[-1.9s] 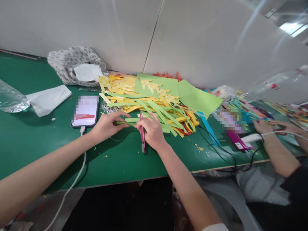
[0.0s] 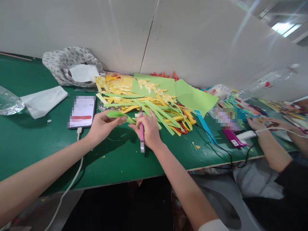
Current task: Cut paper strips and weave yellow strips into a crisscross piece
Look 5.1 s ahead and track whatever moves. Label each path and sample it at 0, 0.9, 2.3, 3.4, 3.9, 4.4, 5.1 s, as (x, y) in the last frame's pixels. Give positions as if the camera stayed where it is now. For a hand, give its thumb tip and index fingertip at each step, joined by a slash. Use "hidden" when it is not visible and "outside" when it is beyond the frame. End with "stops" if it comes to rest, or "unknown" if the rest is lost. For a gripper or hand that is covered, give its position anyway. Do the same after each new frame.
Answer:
pink craft knife: (142, 133) (146, 134) (144, 132) (152, 128) stops
light green paper strip: (128, 119) (135, 126) (134, 129) (130, 135) stops
left hand: (125, 117)/(122, 116) (127, 122)/(125, 119) (124, 129)/(124, 129) (127, 131)/(126, 133) (127, 133)/(127, 132) (123, 132)/(125, 132) (124, 132)/(125, 131)
right hand: (133, 123)/(138, 126) (140, 129)/(142, 128) (141, 130)/(141, 128) (143, 121)/(130, 134) (131, 127)/(134, 134) stops

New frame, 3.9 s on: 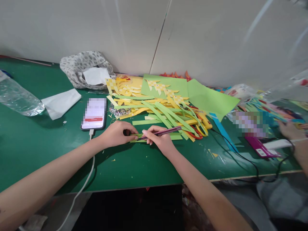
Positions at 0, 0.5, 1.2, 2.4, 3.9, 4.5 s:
pink craft knife: (163, 132) (162, 132) (162, 133) (156, 133) stops
left hand: (137, 137)/(137, 136) (133, 136)/(135, 135) (134, 136)/(135, 135) (128, 137)/(130, 136) stops

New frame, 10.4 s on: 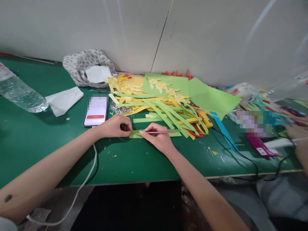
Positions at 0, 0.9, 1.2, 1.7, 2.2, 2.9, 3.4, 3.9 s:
pink craft knife: (158, 132) (158, 132) (157, 132) (158, 132) (165, 130) (166, 130) (161, 130) (175, 130)
light green paper strip: (138, 135) (139, 134) (138, 134) (139, 134) (144, 134) (145, 134) (141, 134) (152, 133)
right hand: (141, 132)/(146, 135) (141, 132)/(145, 135) (140, 133)/(144, 134) (141, 132)/(144, 135) (148, 130)/(152, 133) (149, 130)/(153, 133) (143, 131)/(147, 134) (158, 130)/(162, 132)

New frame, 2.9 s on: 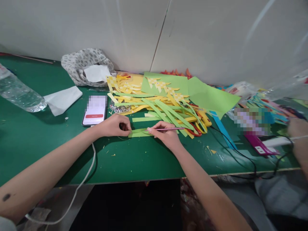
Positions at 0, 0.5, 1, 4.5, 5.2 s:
pink craft knife: (165, 129) (159, 129) (174, 129) hidden (187, 118)
light green paper strip: (144, 133) (140, 133) (151, 132) (155, 131) (150, 129)
left hand: (129, 132)/(129, 133) (130, 132)/(129, 133) (129, 132)/(129, 133) (131, 132)/(129, 133) (125, 127)/(125, 128)
right hand: (148, 129)/(152, 132) (142, 130)/(146, 133) (157, 129)/(161, 131) unknown

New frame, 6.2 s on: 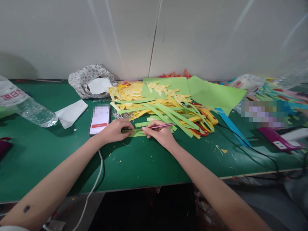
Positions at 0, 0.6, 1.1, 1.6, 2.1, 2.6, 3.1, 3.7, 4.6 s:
pink craft knife: (158, 127) (160, 127) (166, 126) (165, 126) (166, 126) (170, 128) (167, 130) (170, 130) (170, 129)
light green paper strip: (140, 133) (142, 133) (145, 132) (146, 133) (148, 132) (150, 135) stops
left hand: (132, 131)/(133, 132) (133, 131)/(133, 133) (133, 131)/(133, 133) (136, 132)/(140, 131) (137, 132)/(145, 130) (138, 134)/(144, 134) (142, 135)/(143, 136) stops
right hand: (143, 128)/(147, 130) (145, 128)/(149, 130) (150, 127)/(155, 130) (149, 127)/(155, 129) (150, 128)/(154, 130) (153, 131)/(158, 132) (150, 131)/(155, 134) (154, 132)/(158, 133) (153, 132)/(157, 133)

